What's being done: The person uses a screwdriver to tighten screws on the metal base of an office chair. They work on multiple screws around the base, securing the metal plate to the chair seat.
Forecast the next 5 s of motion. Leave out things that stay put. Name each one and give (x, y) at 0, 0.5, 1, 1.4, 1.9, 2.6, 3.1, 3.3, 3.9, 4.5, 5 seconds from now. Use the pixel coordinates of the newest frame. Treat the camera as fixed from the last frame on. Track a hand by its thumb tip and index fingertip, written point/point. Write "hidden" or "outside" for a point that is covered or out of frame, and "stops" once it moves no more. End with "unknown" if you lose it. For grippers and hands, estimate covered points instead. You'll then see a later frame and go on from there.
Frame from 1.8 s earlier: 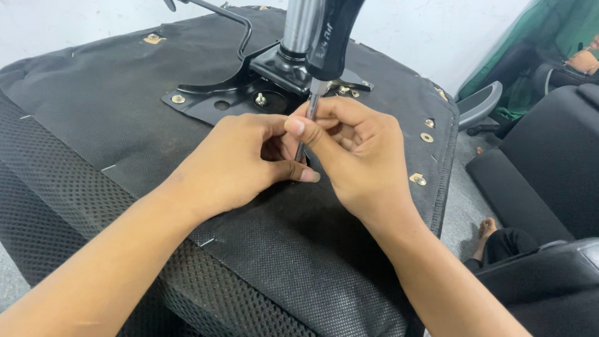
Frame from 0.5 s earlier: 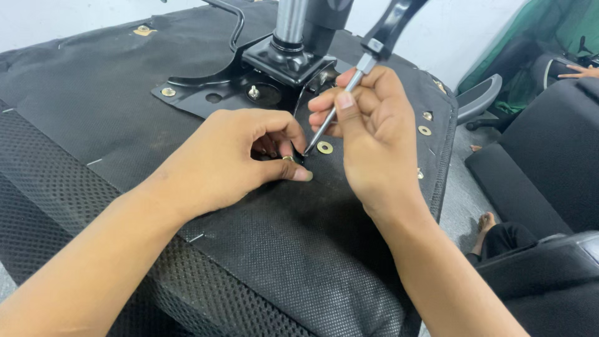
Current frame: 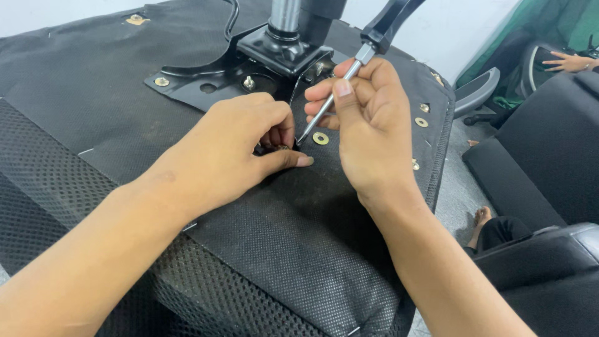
black-handled screwdriver: (377, 36) (380, 39) (389, 39) (398, 39) (382, 37) (362, 41) (364, 40) (365, 43) (361, 45) (358, 54) (336, 52)
left hand: (305, 165)/(272, 148) (306, 172)/(276, 149) (296, 164)/(283, 151) (293, 167)/(279, 147) (297, 170)/(275, 151) (294, 170)/(273, 150) (290, 166)/(271, 148) (292, 169)/(273, 150) (294, 169)/(273, 152) (295, 152)/(291, 141) (290, 154)/(281, 146)
right hand: (343, 80)/(338, 73) (346, 81)/(343, 74) (348, 76)/(348, 69) (353, 73)/(353, 67) (339, 79)/(340, 69) (324, 87)/(324, 75) (326, 86)/(327, 73) (326, 86)/(328, 73) (324, 89)/(324, 75) (310, 85)/(300, 93) (294, 100)/(283, 109)

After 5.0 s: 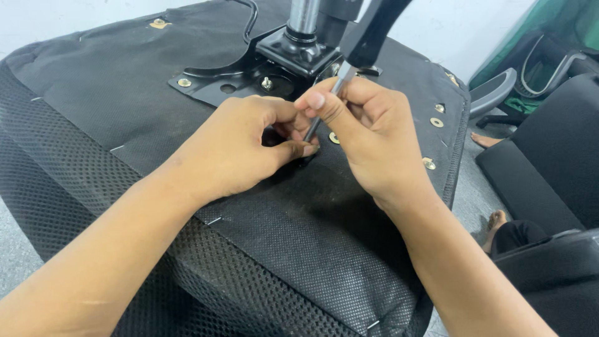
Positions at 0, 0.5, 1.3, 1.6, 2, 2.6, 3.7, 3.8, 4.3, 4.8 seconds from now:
black-handled screwdriver: (359, 50) (350, 45) (368, 46) (367, 47) (358, 40) (371, 41) (367, 56) (359, 56) (354, 46) (368, 40)
left hand: (311, 150)/(302, 142) (315, 148)/(298, 144) (318, 147)/(303, 146) (319, 148)/(302, 146) (320, 146)/(291, 147) (330, 135)/(336, 95) (329, 139)/(304, 132) (332, 140)/(308, 127) (326, 139)/(295, 140) (318, 137)/(321, 132)
right hand: (317, 97)/(305, 106) (312, 96)/(298, 109) (330, 87)/(330, 95) (331, 88)/(325, 92) (329, 83)/(320, 76) (347, 55)/(332, 46) (342, 80)/(345, 71) (341, 79)/(332, 69) (335, 67)/(353, 61) (357, 62)/(350, 70)

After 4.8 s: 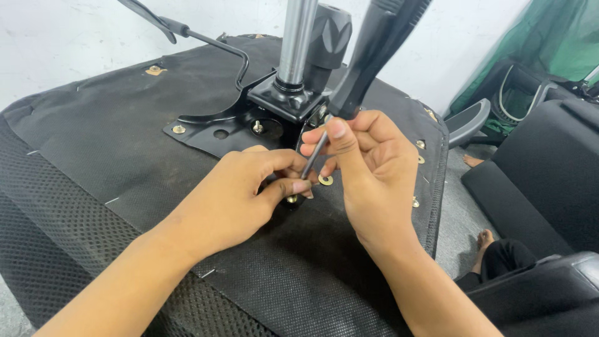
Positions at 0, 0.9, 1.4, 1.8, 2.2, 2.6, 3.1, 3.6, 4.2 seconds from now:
black-handled screwdriver: (344, 102) (342, 107) (333, 107) (333, 108) (336, 107) (332, 110) (330, 111) (337, 109) (328, 107)
left hand: (304, 186)/(307, 180) (309, 194)/(284, 190) (304, 185)/(301, 181) (308, 184)/(299, 182) (305, 185)/(296, 184) (312, 189)/(302, 171) (308, 187)/(288, 179) (314, 190)/(292, 185) (304, 185)/(292, 185)
right hand: (336, 122)/(330, 126) (326, 127)/(322, 124) (315, 138)/(301, 122) (307, 145)/(311, 124) (312, 143)/(316, 136) (312, 142)/(307, 136) (311, 138)/(309, 119) (328, 129)/(315, 123) (327, 136)/(307, 120)

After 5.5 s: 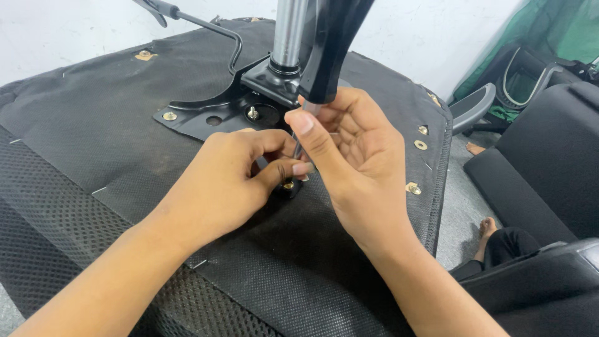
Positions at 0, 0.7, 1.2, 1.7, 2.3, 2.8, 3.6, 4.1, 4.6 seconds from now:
black-handled screwdriver: (318, 87) (315, 96) (324, 92) (328, 95) (316, 97) (339, 86) (356, 100) (351, 95) (339, 85)
left hand: (304, 164)/(297, 164) (313, 179)/(279, 171) (302, 169)/(292, 179) (306, 175)/(274, 181) (300, 180)/(269, 178) (301, 171)/(306, 164) (311, 173)/(311, 139) (308, 177)/(275, 175) (293, 178)/(298, 171)
right hand: (308, 123)/(307, 101) (305, 123)/(308, 107) (323, 111)/(296, 108) (314, 116)/(312, 106) (295, 124)/(307, 103) (326, 109)/(306, 104) (315, 116)/(306, 110) (320, 110)/(312, 107) (329, 106)/(291, 110)

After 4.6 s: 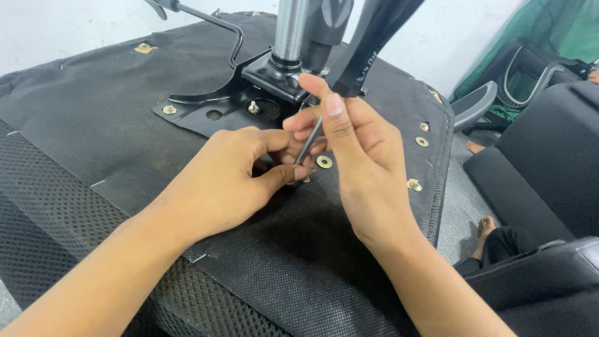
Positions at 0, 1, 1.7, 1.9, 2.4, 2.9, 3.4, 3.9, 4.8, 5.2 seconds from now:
black-handled screwdriver: (344, 80) (345, 83) (356, 81) (362, 89) (338, 81) (348, 83) (327, 85) (327, 90) (340, 79) (331, 85)
left hand: (296, 173)/(301, 167) (311, 177)/(290, 175) (303, 179)/(286, 172) (303, 180)/(284, 170) (310, 171)/(314, 151) (302, 172)/(300, 170) (308, 173)/(274, 173) (308, 175)/(274, 171) (302, 168)/(299, 171) (309, 175)/(283, 171)
right hand: (335, 100)/(295, 105) (327, 104)/(310, 99) (337, 102)/(314, 80) (325, 104)/(306, 101) (319, 113)/(315, 110) (326, 107)/(324, 97) (307, 121)/(311, 113) (303, 126)/(305, 119) (310, 117)/(307, 107) (308, 127)/(311, 124)

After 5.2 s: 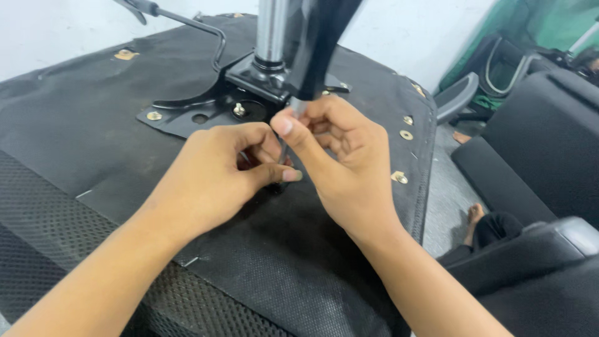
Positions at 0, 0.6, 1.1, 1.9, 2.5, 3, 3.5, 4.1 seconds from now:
black-handled screwdriver: (306, 82) (313, 74) (308, 76) (308, 77) (317, 82) (321, 84) (325, 85) (339, 92)
left hand: (291, 173)/(265, 171) (288, 168)/(296, 161) (292, 165)/(275, 159) (290, 170)/(278, 174) (283, 163)/(281, 157) (297, 165)/(274, 166) (289, 167)/(280, 165) (296, 170)/(276, 165)
right hand: (286, 125)/(289, 123) (295, 115)/(297, 123) (292, 118)/(283, 115) (292, 114)/(275, 114) (293, 112)/(276, 115) (294, 116)/(290, 100) (295, 115)/(290, 113) (302, 110)/(291, 101)

